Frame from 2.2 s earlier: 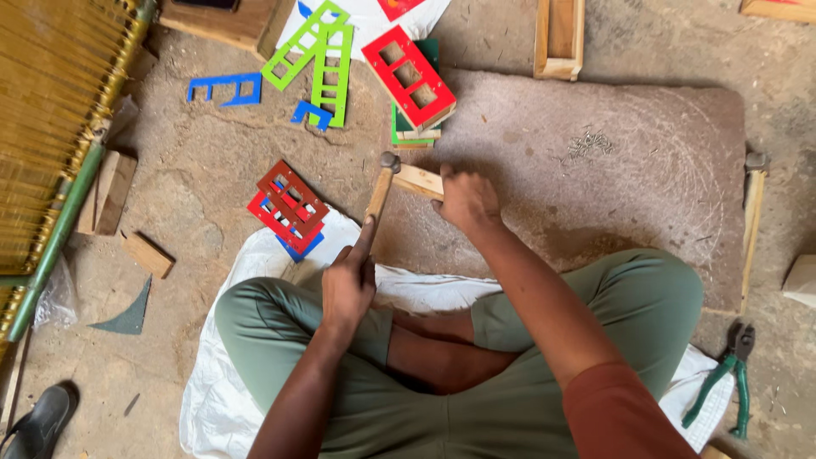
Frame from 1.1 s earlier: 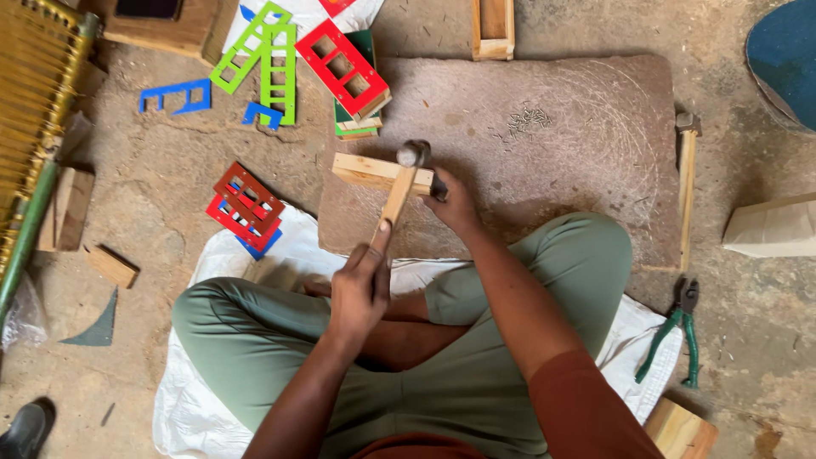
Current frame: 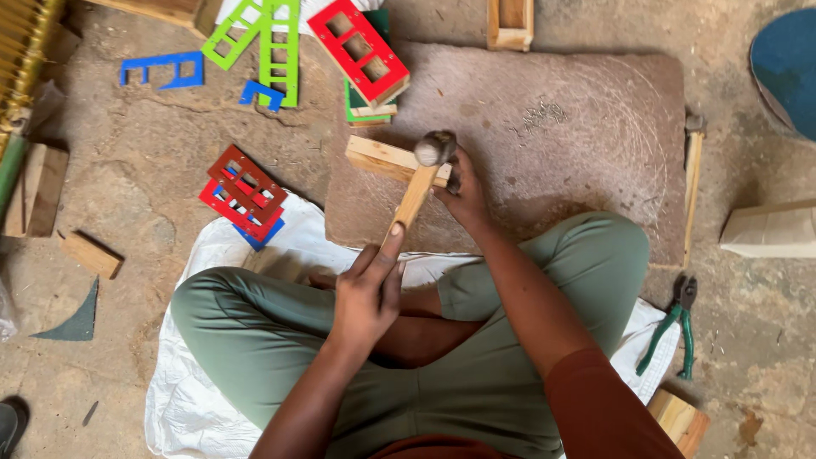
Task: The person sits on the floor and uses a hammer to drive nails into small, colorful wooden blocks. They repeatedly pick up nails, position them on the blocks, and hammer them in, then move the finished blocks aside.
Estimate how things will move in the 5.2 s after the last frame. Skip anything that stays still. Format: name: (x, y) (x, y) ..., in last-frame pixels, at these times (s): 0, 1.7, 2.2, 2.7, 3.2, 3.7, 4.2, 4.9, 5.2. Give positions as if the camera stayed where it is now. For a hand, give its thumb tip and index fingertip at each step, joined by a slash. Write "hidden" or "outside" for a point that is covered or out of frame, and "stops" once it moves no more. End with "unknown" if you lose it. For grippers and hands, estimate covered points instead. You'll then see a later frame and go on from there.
ball-peen hammer with wooden handle: (412, 201) (233, 279) (217, 274) (202, 270) (211, 266) (198, 268) (181, 285) (240, 261) (321, 267)
wooden box with orange window panel: (396, 161) (354, 41) stops
open rectangular wooden box: (511, 18) (511, 18) outside outside (511, 43) (379, 172) (360, 177) (413, 187) (436, 185)
dark red three-window panel: (247, 181) (247, 181) (247, 181) (247, 181) (247, 181) (247, 181) (221, 181) (433, 175) (437, 184)
left hand: (394, 269)/(395, 228) (262, 295)/(230, 274) unknown
right hand: (431, 189)/(450, 143) (458, 115)/(477, 85) (516, 41)/(569, 4) (484, 40)/outside (530, 92)/(549, 53) (439, 194)/(418, 164) (243, 219)/(233, 179) (462, 210)/(457, 157) (461, 219)/(460, 153)

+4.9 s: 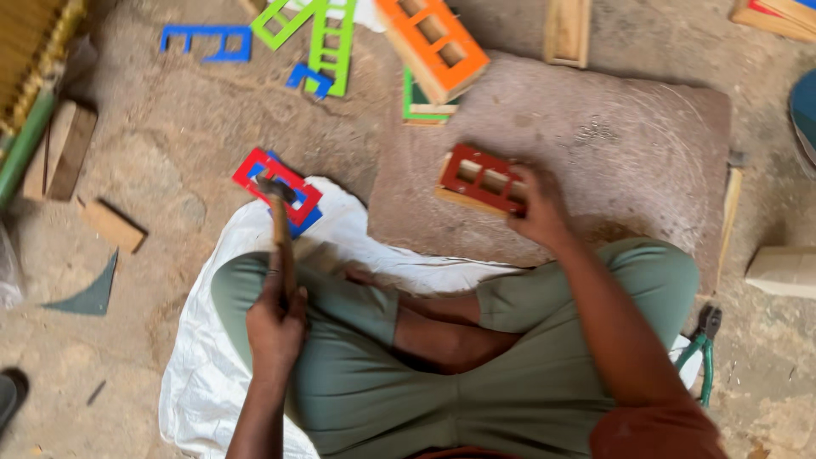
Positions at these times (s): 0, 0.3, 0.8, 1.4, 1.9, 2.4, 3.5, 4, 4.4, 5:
ball-peen hammer with wooden handle: (282, 242) (358, 257) (402, 272) stops
open rectangular wooden box: (479, 191) (499, 192) (497, 182) (494, 182) (489, 186) (480, 189) stops
dark red three-window panel: (486, 180) (484, 189) (475, 182) (476, 182) (474, 186) (466, 186) (473, 183) stops
left hand: (304, 292)/(282, 260) (391, 292)/(369, 264) (431, 211)/(445, 145) (425, 192)/(432, 149) (426, 195)/(432, 151) (416, 209)/(413, 144) (429, 179)/(426, 169) stops
right hand: (508, 217)/(513, 165) (503, 226)/(515, 161) (511, 225)/(532, 162) (530, 210)/(527, 162) (524, 211)/(522, 174) (520, 207)/(532, 164) (520, 192)/(522, 187) stops

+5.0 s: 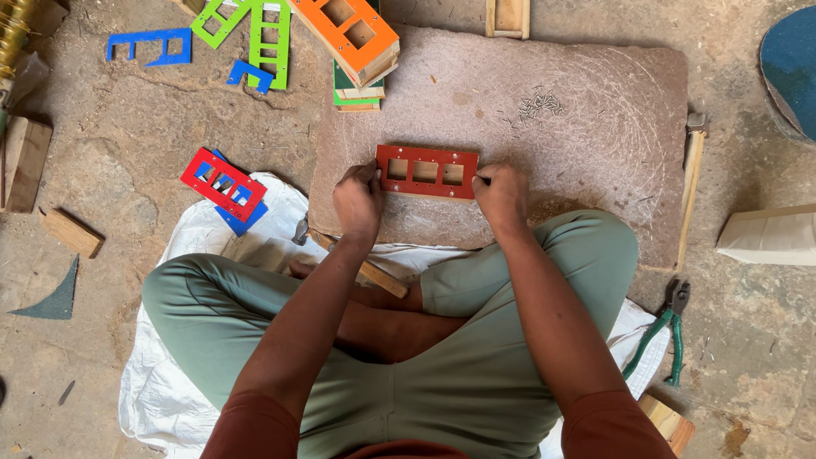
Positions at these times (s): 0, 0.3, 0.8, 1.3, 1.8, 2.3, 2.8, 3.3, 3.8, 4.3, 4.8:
left hand: (373, 174)/(374, 161) (373, 171)/(373, 160) (387, 194)/(370, 161) (382, 192)/(370, 162) (382, 193)/(372, 162) (381, 195)/(372, 163) (381, 195)/(371, 163) (381, 194)/(370, 163) (367, 205)/(353, 173) (441, 226)/(452, 161) (454, 191)/(469, 135)
right hand: (475, 178)/(478, 172) (474, 179)/(476, 172) (464, 195)/(471, 177) (464, 199)/(465, 182) (470, 198)/(472, 180) (451, 210)/(476, 146) (453, 207)/(470, 150) (452, 209)/(473, 145) (516, 172)/(509, 140) (526, 131)/(526, 126) (493, 166)/(490, 172)

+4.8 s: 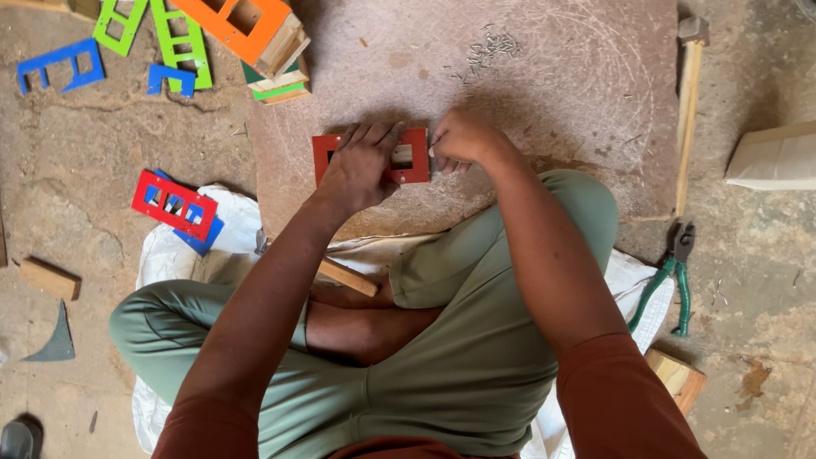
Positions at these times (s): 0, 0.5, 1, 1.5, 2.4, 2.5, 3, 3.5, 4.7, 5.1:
ball-peen hammer with wooden handle: (331, 269) (331, 269) (331, 269) (331, 269) (331, 269) (331, 269) (331, 269) (318, 282) (314, 288) (306, 288)
open rectangular wooden box: (374, 158) (372, 160) (367, 163) (360, 188) stops
dark red three-window panel: (374, 156) (372, 157) (367, 160) (359, 185) stops
small steel nail: hidden hidden hidden hidden hidden hidden hidden (417, 149) (338, 173) (339, 171)
left hand: (394, 188)/(398, 122) (395, 184)/(397, 123) (390, 195)/(392, 115) (284, 227)/(269, 205) (290, 237)/(272, 208) (265, 271)/(251, 241) (285, 293)/(274, 271) (324, 290)/(273, 264) (320, 291)/(279, 260) (318, 290)/(279, 258)
right hand: (437, 149)/(435, 155) (436, 149)/(435, 155) (437, 151)/(435, 154) (460, 134)/(457, 131) (481, 132)/(484, 112) (481, 120)/(486, 100) (470, 103)/(476, 101) (412, 152)/(409, 143) (339, 170)/(335, 166) (342, 169)/(337, 165)

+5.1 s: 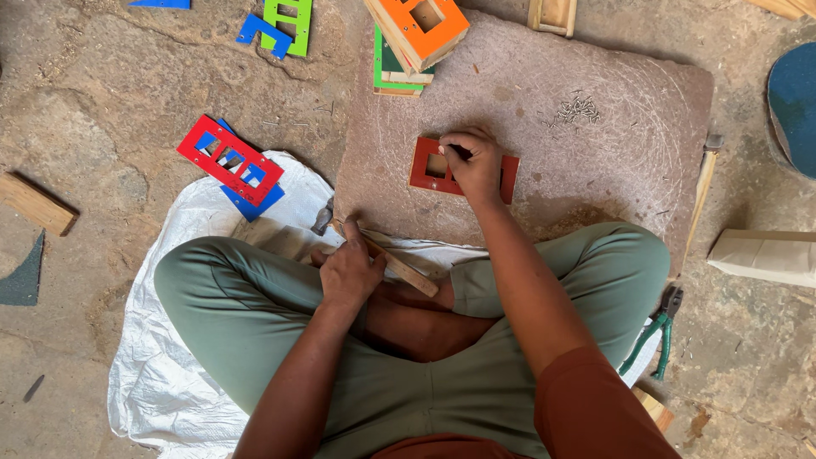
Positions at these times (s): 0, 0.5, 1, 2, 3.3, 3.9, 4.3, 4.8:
ball-peen hammer with wooden handle: (379, 254) (456, 244) stops
left hand: (384, 258)/(346, 219) (417, 197)/(406, 135) (418, 187)/(419, 134) (424, 188)/(416, 132) (405, 234)/(352, 207) (407, 186)/(417, 138) (411, 184)/(419, 134) (413, 196)/(420, 133)
right hand: (442, 147)/(444, 142) (445, 146)/(447, 140) (447, 145)/(450, 142) (450, 140)/(454, 140) (444, 144)/(458, 134) (443, 145)/(454, 132) (444, 144)/(453, 134) (442, 146)/(452, 139)

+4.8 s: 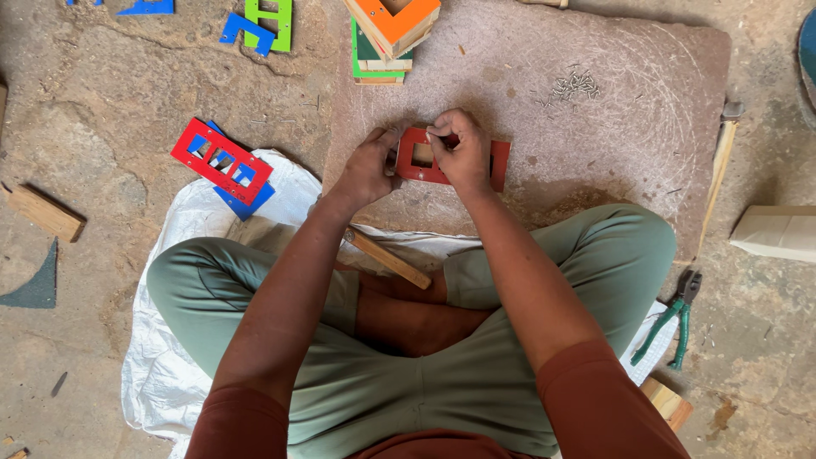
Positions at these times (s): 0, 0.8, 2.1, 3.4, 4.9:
ball-peen hammer with wooden handle: (372, 250) (372, 250) (324, 256) (441, 152) (432, 141)
left hand: (403, 187)/(407, 121) (402, 176)/(407, 118) (335, 249)/(294, 220) (384, 211)/(380, 158) (385, 207)/(394, 159)

